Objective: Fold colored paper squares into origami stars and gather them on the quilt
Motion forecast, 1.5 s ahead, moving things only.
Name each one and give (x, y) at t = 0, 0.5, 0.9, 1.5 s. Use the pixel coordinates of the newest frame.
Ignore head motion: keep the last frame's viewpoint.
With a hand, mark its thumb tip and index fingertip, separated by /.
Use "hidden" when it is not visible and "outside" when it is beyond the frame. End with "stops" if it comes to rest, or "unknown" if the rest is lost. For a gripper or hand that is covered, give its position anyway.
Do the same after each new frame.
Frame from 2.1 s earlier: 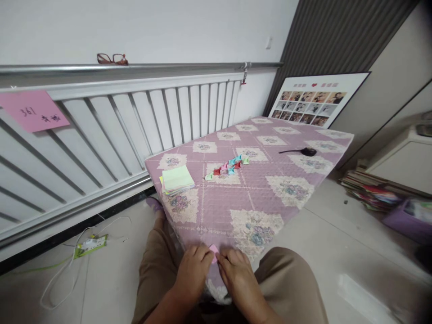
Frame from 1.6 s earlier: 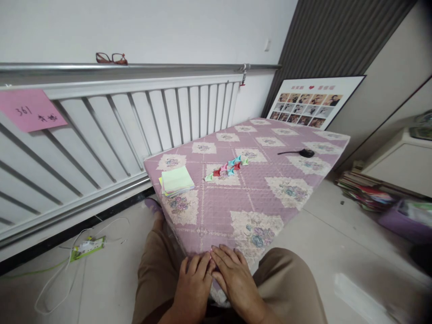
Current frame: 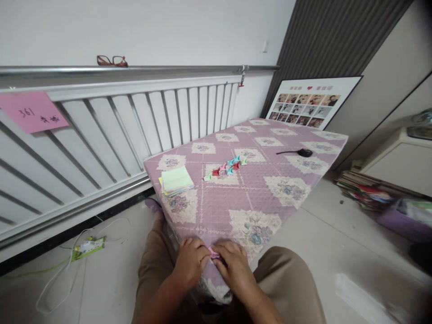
left hand: (208, 253)/(213, 255) (206, 248)/(208, 254) (208, 246)/(205, 252) (207, 246)/(203, 248)
right hand: (216, 257)/(212, 250) (216, 251)/(216, 254) (216, 247)/(220, 254) (217, 246)/(221, 253)

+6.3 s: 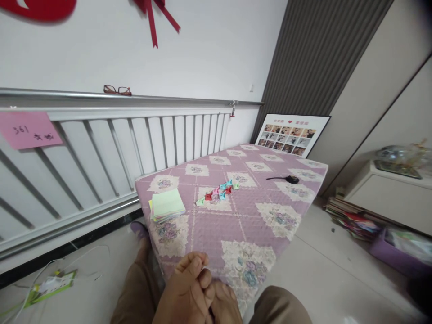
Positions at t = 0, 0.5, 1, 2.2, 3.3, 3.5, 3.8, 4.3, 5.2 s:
left hand: (202, 259)/(201, 260) (191, 282)/(193, 283) (192, 301)/(198, 299) (195, 295)/(197, 298) (196, 291)/(197, 300) (199, 298)/(196, 301) (195, 304)/(199, 298) (194, 316)/(202, 299) (193, 317)/(204, 300)
right hand: (205, 304)/(198, 292) (202, 303)/(197, 292) (202, 315)/(195, 291) (204, 297)/(202, 307) (206, 294)/(206, 299) (205, 295)/(207, 303) (207, 306)/(202, 299) (208, 306)/(202, 299) (210, 303)/(201, 300)

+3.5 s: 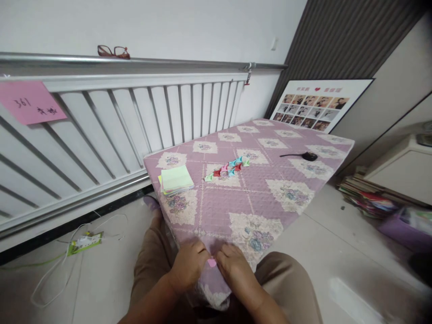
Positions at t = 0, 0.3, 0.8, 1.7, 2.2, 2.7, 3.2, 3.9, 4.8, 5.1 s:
pink origami paper: (211, 263) (212, 262) (211, 260) (213, 262) (212, 261) (211, 259) (212, 261) (213, 259) (215, 250) (215, 253)
left hand: (210, 258)/(207, 260) (206, 262)/(210, 258) (206, 271)/(212, 259) (205, 271)/(214, 260) (207, 255)/(212, 260) (206, 250)/(209, 254) (209, 256)/(210, 258) (206, 253)/(207, 261) (201, 250)/(202, 252) (203, 254)/(208, 254)
right hand: (215, 256)/(217, 262) (217, 264)/(213, 259) (218, 264)/(213, 259) (220, 262)/(212, 259) (219, 258)/(216, 261) (218, 259)/(216, 261) (216, 257)/(216, 259) (216, 253)/(216, 261) (227, 249)/(225, 255) (225, 252)/(224, 259)

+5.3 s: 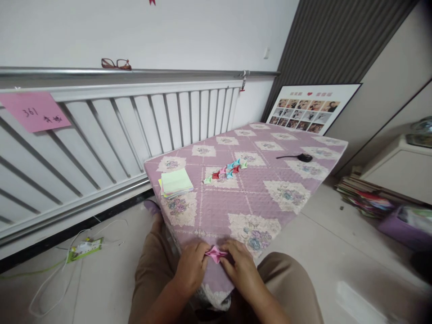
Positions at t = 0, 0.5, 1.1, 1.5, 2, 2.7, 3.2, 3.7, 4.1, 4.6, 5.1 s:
pink origami paper: (215, 254) (209, 254) (214, 254) (217, 249) (224, 205) (227, 179) stops
left hand: (204, 257)/(211, 252) (203, 256)/(210, 247) (203, 258)/(210, 251) (204, 251)/(208, 255) (214, 210)/(217, 213) (220, 184)/(222, 185) stops
right hand: (224, 256)/(221, 252) (215, 250)/(210, 245) (232, 242)/(229, 240) (237, 231)/(235, 234) (248, 205)/(247, 200) stops

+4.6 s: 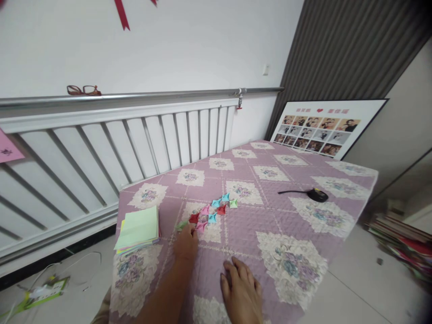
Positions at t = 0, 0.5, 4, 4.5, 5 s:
light green paper square: (138, 228) (138, 228) (142, 224) (141, 223) (137, 219)
left hand: (194, 231)/(196, 230) (195, 231)/(196, 229) (138, 228)/(138, 232) (136, 231)/(135, 233) (134, 228)/(132, 234)

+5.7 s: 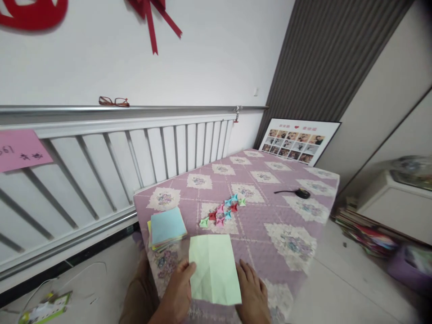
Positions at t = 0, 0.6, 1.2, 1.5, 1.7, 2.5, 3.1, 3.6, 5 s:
light green paper square: (214, 268) (209, 293) (216, 285) (213, 309) (214, 313) (216, 306) stops
left hand: (197, 262)/(201, 261) (195, 292)/(189, 267) (200, 304)/(215, 292) outside/(206, 309) outside/(208, 310) (194, 317)/(192, 285) outside/(216, 312) outside/(216, 312) unknown
right hand: (238, 281)/(235, 264) (237, 280)/(236, 263) (237, 284)/(237, 264) (231, 299)/(224, 276) (233, 309)/(222, 293) (230, 311)/(229, 301) (230, 308)/(229, 301) (232, 304)/(231, 304) (233, 296)/(234, 303)

